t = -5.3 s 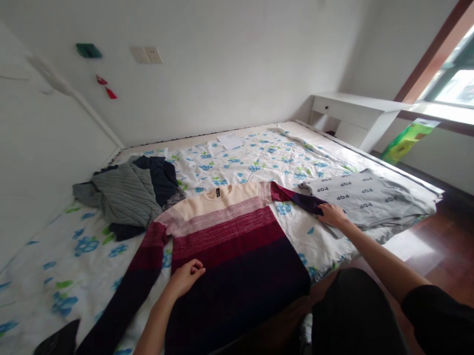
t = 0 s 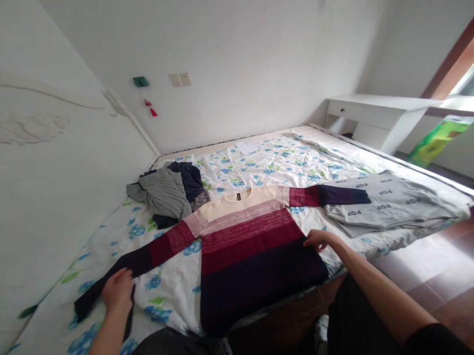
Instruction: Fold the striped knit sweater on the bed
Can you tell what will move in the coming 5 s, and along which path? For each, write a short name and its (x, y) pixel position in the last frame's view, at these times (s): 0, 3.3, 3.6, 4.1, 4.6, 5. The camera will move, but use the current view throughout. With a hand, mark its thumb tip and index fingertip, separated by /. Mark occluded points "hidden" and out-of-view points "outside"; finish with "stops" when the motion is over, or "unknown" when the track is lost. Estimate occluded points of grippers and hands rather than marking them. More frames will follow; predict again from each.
left hand: (148, 263)/(146, 264) (215, 245)/(214, 236) (216, 246)/(214, 236) (217, 246)/(214, 238) (216, 246)/(213, 241) (212, 245)/(212, 236)

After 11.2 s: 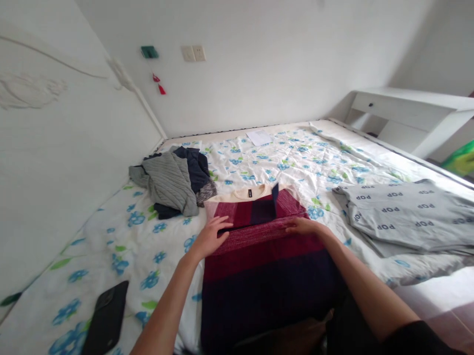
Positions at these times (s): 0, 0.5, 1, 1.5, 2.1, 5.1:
left hand: (227, 232)/(233, 226) (213, 240)/(217, 233) (217, 240)/(218, 233) (219, 245)/(220, 236) (218, 243)/(215, 236) (215, 237)/(211, 238)

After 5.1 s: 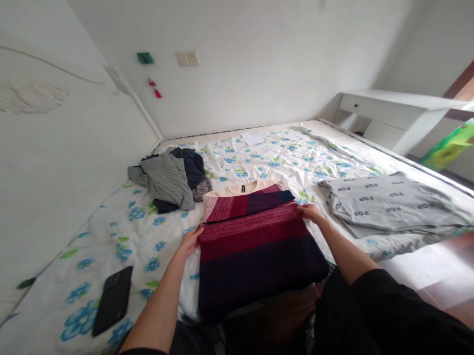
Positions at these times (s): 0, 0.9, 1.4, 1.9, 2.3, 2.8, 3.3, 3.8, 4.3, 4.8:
striped knit sweater: (254, 241) (256, 240) (257, 238) (256, 238) (256, 238) (256, 238) (256, 238) (256, 237) (257, 236) (252, 231)
left hand: (209, 228)/(206, 229) (214, 303)/(212, 287) (207, 267)/(201, 255) (232, 267)/(230, 250) (235, 246)/(233, 232) (228, 212)/(224, 204) (227, 214)/(224, 205) stops

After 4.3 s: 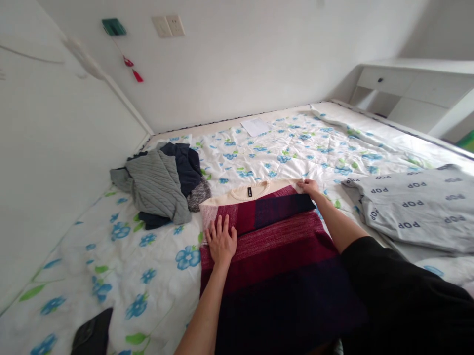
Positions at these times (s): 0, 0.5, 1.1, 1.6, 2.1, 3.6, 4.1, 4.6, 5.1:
striped knit sweater: (270, 252) (265, 253) (265, 253) (263, 253) (266, 251) (272, 268) (274, 279) (276, 279) (281, 288)
left hand: (231, 229)/(227, 215) (231, 230)/(227, 217) (216, 209)/(211, 201) (202, 214)/(197, 207) (206, 214)/(201, 218) (199, 278)/(200, 270) (203, 291)/(198, 285) (218, 323)/(211, 296) (217, 308)/(202, 312)
right hand: (297, 184)/(299, 186) (279, 202)/(283, 191) (279, 205)/(282, 194) (285, 201)/(287, 191) (293, 195)/(296, 194) (334, 228)/(332, 230) unknown

